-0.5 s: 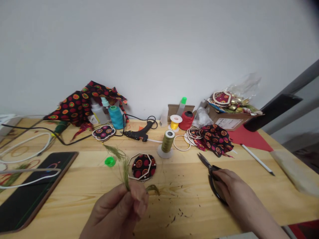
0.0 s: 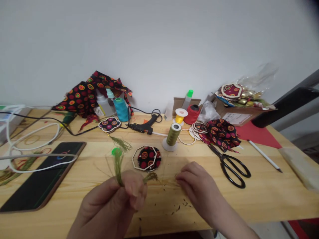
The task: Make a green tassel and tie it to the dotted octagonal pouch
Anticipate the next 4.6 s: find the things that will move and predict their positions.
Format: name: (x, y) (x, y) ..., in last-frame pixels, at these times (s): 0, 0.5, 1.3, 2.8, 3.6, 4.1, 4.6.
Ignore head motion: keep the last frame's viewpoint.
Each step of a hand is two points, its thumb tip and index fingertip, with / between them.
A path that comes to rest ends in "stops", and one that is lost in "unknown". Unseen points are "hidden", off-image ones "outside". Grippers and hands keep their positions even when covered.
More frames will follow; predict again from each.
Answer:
green thread bundle (tassel): (120, 178) (128, 165) (172, 172) (176, 177) (177, 173) (178, 171) (167, 179)
left hand: (142, 187)/(129, 202) (136, 173)/(137, 182) (175, 175)/(182, 191) (174, 182)/(174, 203) (177, 182)/(174, 204) (176, 179)/(177, 196) (173, 176)/(178, 184)
right hand: (181, 177)/(176, 183) (166, 184)/(166, 188) (175, 167)/(179, 179) (183, 160)/(183, 166) (173, 178)/(176, 189) (173, 173)/(179, 182) (190, 152)/(181, 154)

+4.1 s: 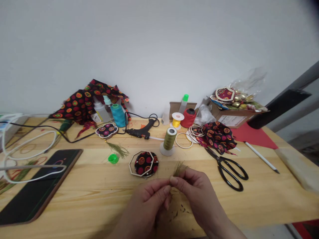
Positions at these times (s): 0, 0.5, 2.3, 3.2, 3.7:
green thread bundle (tassel): (174, 177) (163, 185) (176, 183) (171, 193) (173, 190)
left hand: (173, 185)/(173, 202) (169, 182)/(174, 190) (117, 189)/(128, 211) (174, 190)/(178, 202) (173, 192)/(179, 198)
right hand: (169, 178)/(175, 187) (185, 156)/(176, 158) (180, 182)/(177, 191) (175, 193)/(168, 197) (182, 178)/(176, 179)

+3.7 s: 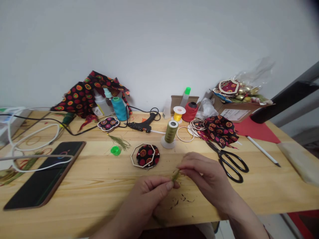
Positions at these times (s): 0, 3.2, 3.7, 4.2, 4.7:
green thread bundle (tassel): (174, 179) (151, 167) (160, 173) (167, 188) (163, 192)
black scissors: (226, 159) (194, 216) (226, 168) stops
left hand: (174, 181)/(180, 188) (153, 166)/(155, 170) (160, 173)/(165, 180) (173, 181)/(175, 201) (166, 180)/(162, 204)
right hand: (183, 168)/(176, 169) (208, 235)/(200, 220) (227, 170)/(226, 163) (166, 191)/(163, 182) (171, 179)/(172, 186)

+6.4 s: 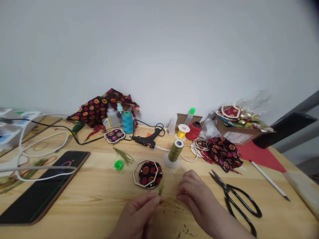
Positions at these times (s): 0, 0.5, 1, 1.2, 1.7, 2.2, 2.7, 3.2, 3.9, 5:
green thread bundle (tassel): (160, 193) (160, 189) (160, 185) (164, 184) (174, 190) (172, 191) (169, 189) (170, 189) (176, 197) (175, 197)
right hand: (181, 190)/(181, 201) (228, 89)/(231, 101) (216, 170)/(211, 169) (187, 186)/(189, 174) (179, 183)/(183, 174) (182, 182)/(184, 172) (179, 195)/(175, 193) outside (179, 193)/(179, 197) (177, 196)/(173, 194)

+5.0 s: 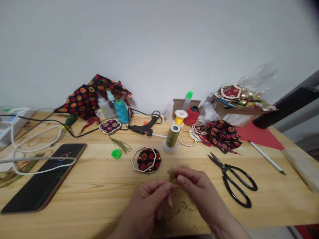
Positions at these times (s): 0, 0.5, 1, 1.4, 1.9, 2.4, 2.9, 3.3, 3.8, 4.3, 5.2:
green thread bundle (tassel): (171, 179) (162, 168) (163, 170) (163, 169) (169, 175) (177, 180) (178, 182) (178, 181) (169, 178) (161, 172) (161, 175)
left hand: (172, 182)/(170, 205) (167, 171)/(168, 183) (168, 172)/(168, 183) (167, 172)/(169, 187) (170, 178)/(169, 199) (177, 185)/(176, 206) (178, 186)/(182, 181) (178, 188)/(182, 201) (170, 181)/(173, 183) (165, 176)/(167, 176) (157, 171)/(153, 170)
right hand: (173, 178)/(170, 176) (169, 198)/(165, 204) (170, 204)/(163, 209) (170, 204)/(163, 209) (181, 180)/(174, 175) (175, 183)/(184, 191) (178, 177)/(185, 186) (176, 180)/(182, 190) (172, 176)/(163, 165) (165, 185)/(156, 183) (181, 177)/(179, 188)

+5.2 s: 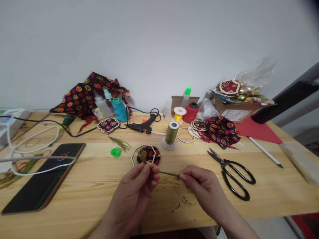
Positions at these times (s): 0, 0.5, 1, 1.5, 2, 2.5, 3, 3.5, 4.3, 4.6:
green thread bundle (tassel): (160, 172) (163, 172) (170, 181) (177, 191) (177, 182) (172, 179) (165, 177) (171, 184) stops
black scissors: (230, 170) (230, 170) (230, 170) (230, 170) (230, 170) (229, 170) (214, 202) (207, 200) (197, 198) (197, 198)
left hand: (156, 168)/(152, 167) (129, 157)/(137, 154) (180, 181)/(191, 187) (181, 187)/(189, 189) (177, 183)/(183, 189) (173, 180)/(176, 185) (167, 177)/(169, 181) (173, 187)/(176, 198) (173, 187)/(176, 201) (171, 186)/(174, 198)
right hand: (180, 174)/(178, 184) (187, 174)/(187, 186) (185, 193)/(180, 211) (184, 191)/(179, 200) (191, 174)/(185, 168) (236, 179)/(232, 166) (216, 218)/(202, 203) unknown

